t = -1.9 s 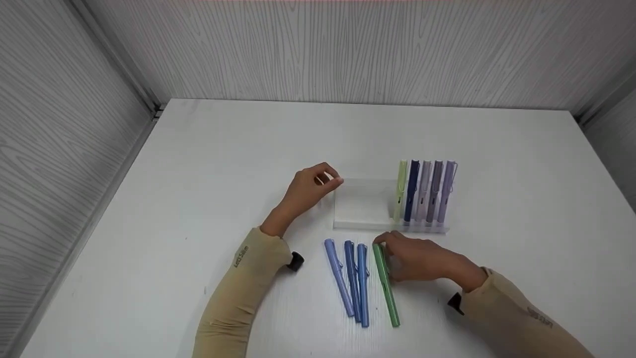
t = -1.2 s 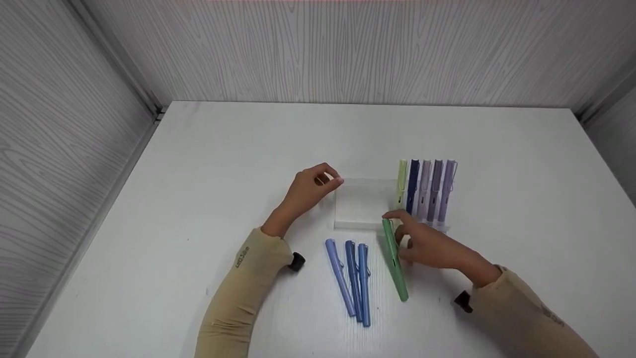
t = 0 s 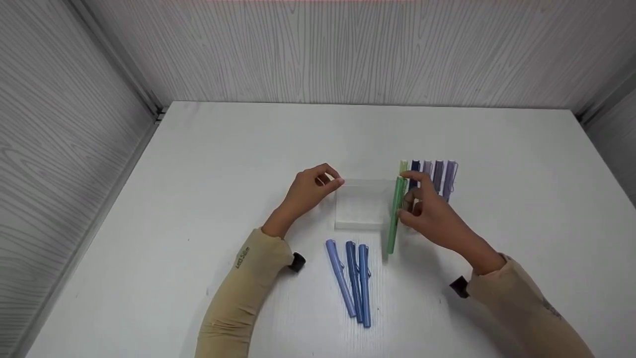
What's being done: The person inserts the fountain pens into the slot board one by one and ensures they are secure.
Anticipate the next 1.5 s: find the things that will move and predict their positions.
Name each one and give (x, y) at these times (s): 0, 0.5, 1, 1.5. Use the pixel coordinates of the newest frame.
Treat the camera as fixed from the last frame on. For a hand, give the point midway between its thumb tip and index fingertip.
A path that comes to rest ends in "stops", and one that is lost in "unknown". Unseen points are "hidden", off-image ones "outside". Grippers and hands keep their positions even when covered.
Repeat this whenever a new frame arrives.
green fountain pen: (396, 215) (392, 199) (393, 191) (391, 192)
right hand: (396, 189) (394, 178) (393, 174) (390, 174)

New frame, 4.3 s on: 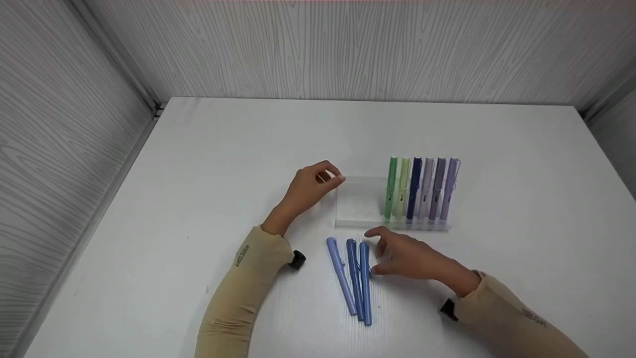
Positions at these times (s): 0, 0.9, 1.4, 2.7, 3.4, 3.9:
medium blue fountain pen: (366, 283) (365, 284) (373, 276) (389, 231) (386, 206) (384, 193)
right hand: (364, 249) (363, 255) (366, 247) (388, 202) (387, 184) (384, 174)

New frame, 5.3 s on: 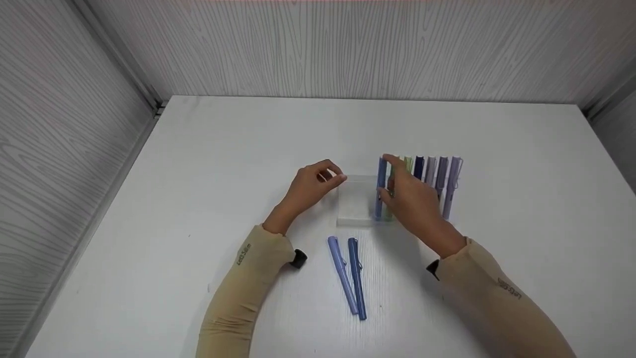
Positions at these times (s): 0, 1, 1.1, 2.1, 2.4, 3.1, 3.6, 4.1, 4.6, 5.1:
dark steel-blue fountain pen: (358, 278) (358, 278) (358, 278) (357, 279) (359, 279) (360, 279) (365, 265) (373, 248) (378, 225) (377, 208)
right hand: (377, 168) (356, 236) (355, 242) (350, 250) (351, 249) (350, 251) (355, 236) (365, 217) (376, 196) (376, 181)

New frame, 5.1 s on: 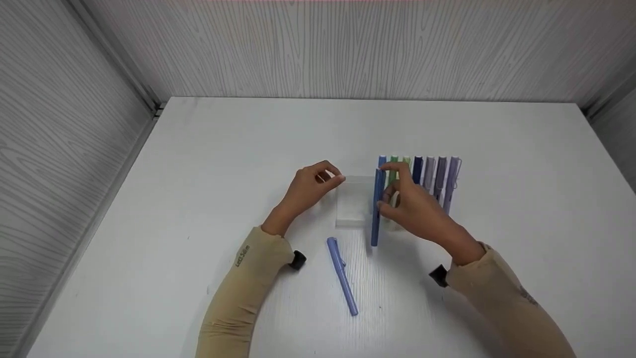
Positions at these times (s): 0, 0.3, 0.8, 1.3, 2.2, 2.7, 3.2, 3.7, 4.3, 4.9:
dark steel-blue fountain pen: (377, 208) (375, 195) (372, 188) stops
right hand: (375, 181) (375, 172) (372, 168) (369, 170) (367, 168) (365, 190) (347, 221) (338, 244) (333, 248) (332, 247)

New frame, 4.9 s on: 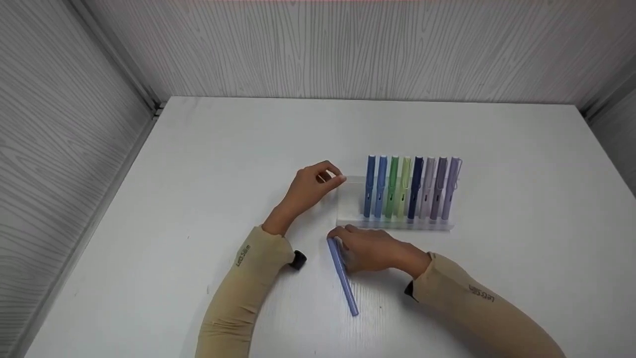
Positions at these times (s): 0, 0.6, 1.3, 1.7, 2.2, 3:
light periwinkle-blue fountain pen: (343, 276) (349, 261) (359, 222) (361, 199) (362, 188) (358, 188)
right hand: (332, 247) (338, 232) (355, 195) (362, 175) (362, 168) (355, 170)

